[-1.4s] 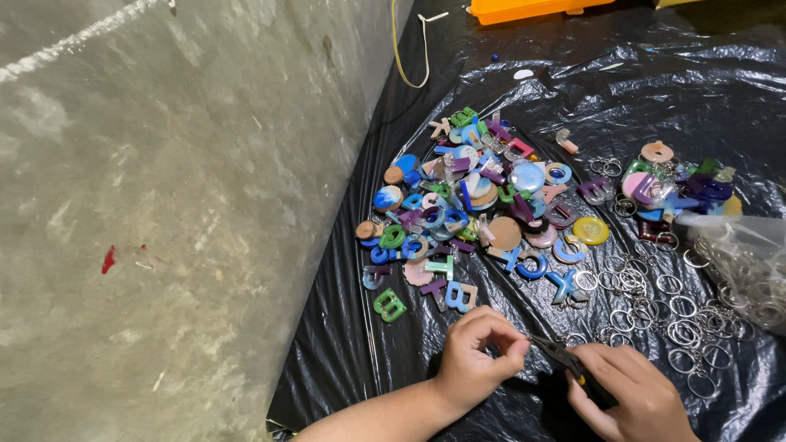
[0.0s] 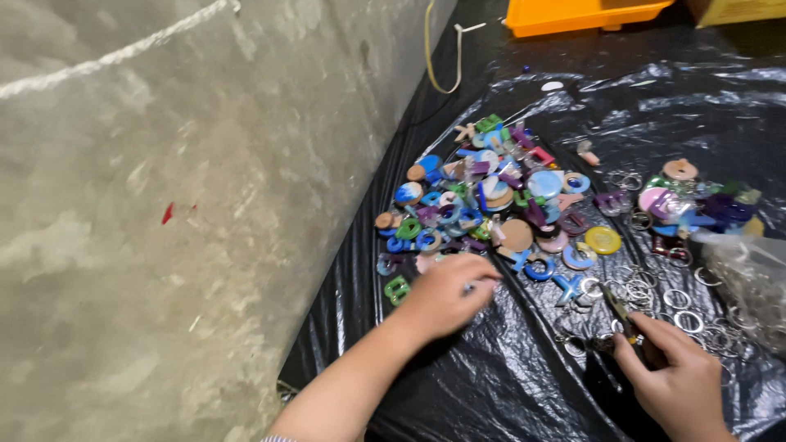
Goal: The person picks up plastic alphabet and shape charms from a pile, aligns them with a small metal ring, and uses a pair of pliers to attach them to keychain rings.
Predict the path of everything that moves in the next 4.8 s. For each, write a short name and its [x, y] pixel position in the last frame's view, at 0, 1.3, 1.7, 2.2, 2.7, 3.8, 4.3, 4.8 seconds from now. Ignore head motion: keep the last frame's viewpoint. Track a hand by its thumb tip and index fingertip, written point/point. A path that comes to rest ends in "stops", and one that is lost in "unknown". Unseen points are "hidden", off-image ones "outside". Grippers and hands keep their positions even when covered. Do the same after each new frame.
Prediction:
black and yellow pliers: [626, 323] [618, 328] [594, 342] [571, 345] [565, 348] [569, 345] [565, 345] [561, 346]
dark blue letter C charm: [539, 266] [522, 284] [510, 296] [499, 309] [503, 317] [506, 318] [520, 320] hidden
metal keychain ring with chain: [497, 281] hidden hidden [530, 314] hidden [529, 324] [528, 321] [526, 317]
left hand: [492, 282]/[501, 277] [530, 305]/[536, 263] [529, 317]/[505, 285] [524, 324]/[511, 309] [527, 333]/[519, 316] [524, 341]/[517, 323] [532, 338]/[531, 317] [524, 320]/[522, 320]
right hand: [621, 340]/[629, 317] [612, 346]/[620, 321] [597, 360]/[596, 334] [577, 364]/[579, 341] [576, 361]/[576, 346] [575, 354]/[580, 341] [573, 366]/[574, 345] [566, 365]/[566, 345]

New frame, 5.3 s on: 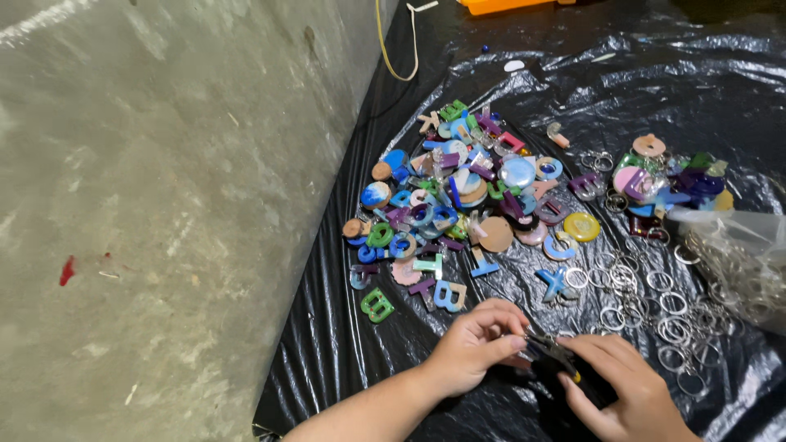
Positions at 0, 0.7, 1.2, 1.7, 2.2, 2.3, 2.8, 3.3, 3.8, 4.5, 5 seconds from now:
black and yellow pliers: [556, 355] [560, 372] [559, 401] [560, 400] [560, 394] [560, 390] [568, 357] [567, 357] [566, 360] [568, 350] [585, 355]
dark blue letter C charm: hidden [531, 376] hidden hidden hidden hidden [522, 343] hidden hidden [517, 328] [527, 356]
metal keychain ring with chain: [526, 335] [523, 360] [523, 370] [523, 380] [523, 391] [522, 389] [523, 340] [526, 337] [527, 339] hidden hidden
left hand: [524, 343]/[521, 341] [526, 363]/[526, 362] [523, 397]/[527, 392] [522, 396]/[527, 391] [522, 386]/[524, 381] [522, 383]/[524, 378] [520, 344]/[515, 340] [523, 341]/[519, 341] [528, 346]/[521, 347] [517, 330]/[517, 323] [532, 342]/[528, 321]
right hand: [564, 378]/[562, 344] [564, 390]/[558, 359] [568, 406]/[569, 376] [565, 403]/[568, 379] [565, 400]/[571, 380] [564, 396]/[570, 379] [571, 368]/[577, 347] [571, 368]/[576, 350] [570, 365]/[577, 353] [573, 363]/[579, 337] [561, 370]/[567, 344]

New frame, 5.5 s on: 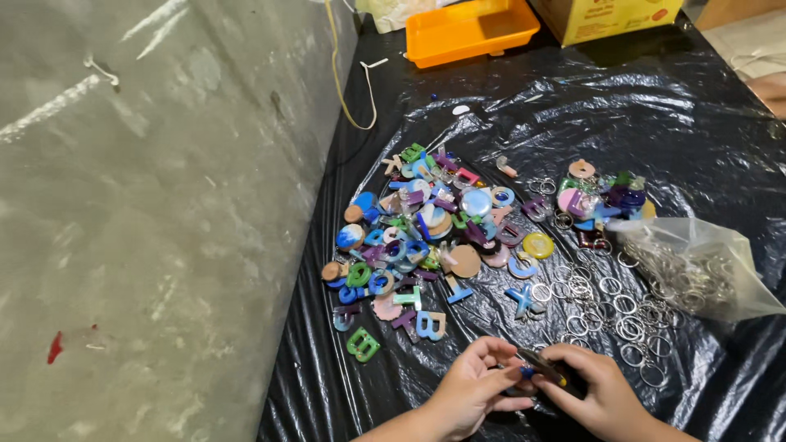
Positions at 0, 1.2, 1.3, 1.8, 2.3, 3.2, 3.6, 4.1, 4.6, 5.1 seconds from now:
black and yellow pliers: [548, 370] [615, 239] [604, 265] [593, 277] [643, 254] [605, 270] [618, 272] [576, 273] [573, 331] [531, 391]
dark blue letter C charm: [522, 372] [612, 190] stops
metal keychain ring with chain: hidden hidden hidden hidden hidden hidden hidden hidden [544, 346] [518, 372]
left hand: [519, 365]/[514, 354] [505, 358]/[513, 351] [505, 358]/[514, 350] [503, 355]/[513, 351] [502, 353]/[511, 349] [502, 354]/[512, 351] [502, 354]/[512, 351] [503, 355]/[513, 351] [498, 353]/[501, 336] [513, 366]/[510, 349]
right hand: [539, 384]/[540, 362] [608, 265]/[610, 254] [598, 289]/[599, 277] [604, 295]/[601, 273] [628, 275]/[625, 270] [603, 288]/[604, 262] [614, 291]/[620, 262] [587, 288]/[580, 269] [568, 335]/[557, 320] [529, 380]/[524, 374]

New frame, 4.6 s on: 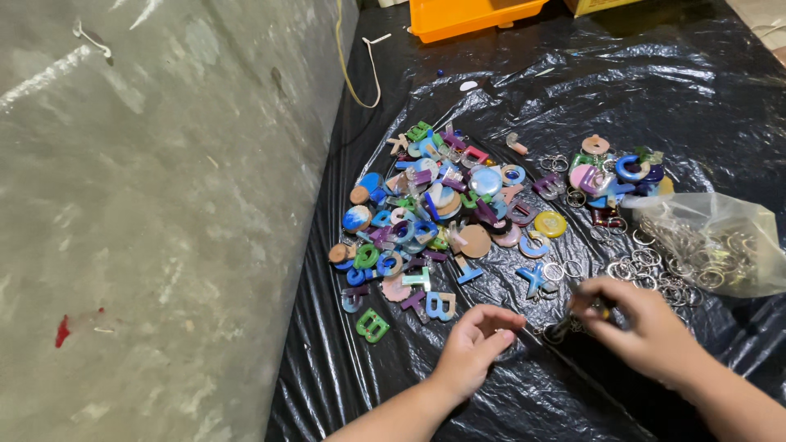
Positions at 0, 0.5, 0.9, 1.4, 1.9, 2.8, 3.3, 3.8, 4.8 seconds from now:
black and yellow pliers: [589, 313] [546, 374] [538, 387] [537, 334] [539, 333] [544, 343] [544, 347] [545, 348] [541, 356]
metal keychain ring with chain: [559, 329] [533, 355] [530, 357] [491, 315] [498, 316] [504, 328] [505, 334] [504, 336] [504, 347]
left hand: [512, 336]/[515, 319] [527, 349]/[523, 332] [525, 354]/[521, 330] [494, 322]/[476, 314] [500, 325]/[485, 316] [500, 324]/[503, 325] [500, 331]/[506, 328] [500, 333]/[503, 335] [503, 336]/[506, 354]
right hand: [584, 318]/[573, 303] [545, 363]/[540, 357] [547, 372]/[541, 355] [544, 342]/[547, 328] [548, 343]/[551, 328] [543, 356]/[541, 342] [542, 357]/[539, 344] [542, 361]/[539, 349] [544, 361]/[543, 351]

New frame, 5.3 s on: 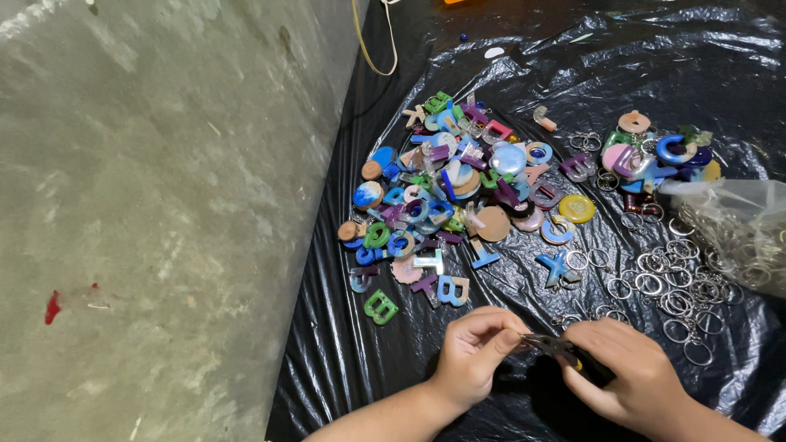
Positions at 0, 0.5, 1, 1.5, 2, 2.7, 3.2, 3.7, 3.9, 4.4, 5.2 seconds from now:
black and yellow pliers: [561, 350] [557, 346] [559, 346] [556, 349] [559, 353] [562, 347] [560, 344] [556, 345] [555, 344] [556, 344] [574, 313]
metal keychain ring with chain: [521, 336] [518, 333] [520, 332] [518, 339] [521, 347] [520, 329] [520, 328] [517, 328] [514, 328] [515, 328] [517, 316]
left hand: [519, 330]/[525, 339] [514, 325]/[520, 331] [516, 326]/[523, 332] [516, 328]/[520, 350] [521, 335]/[524, 351] [512, 325]/[517, 325] [519, 329]/[520, 332] [514, 329]/[511, 333] [509, 328]/[506, 330] [512, 326]/[509, 331] [516, 313]/[515, 314]
right hand: [563, 362]/[561, 349] [559, 359]/[559, 346] [561, 354]/[561, 343] [560, 354]/[563, 345] [564, 356]/[566, 342] [563, 355]/[566, 338] [557, 355]/[561, 339] [555, 357]/[557, 343] [554, 358]/[556, 339] [555, 357]/[559, 340] [573, 330]/[577, 314]

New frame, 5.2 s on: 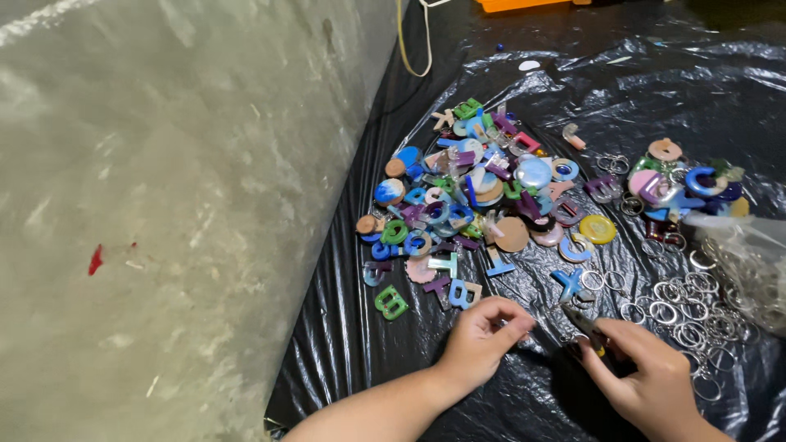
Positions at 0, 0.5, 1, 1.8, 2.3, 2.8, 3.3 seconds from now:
left hand: [531, 321]/[530, 322] [519, 313]/[530, 298] [485, 276]/[464, 244] [506, 282]/[501, 237] [488, 272]/[498, 250] [456, 270]/[478, 243] [468, 270]/[467, 265]

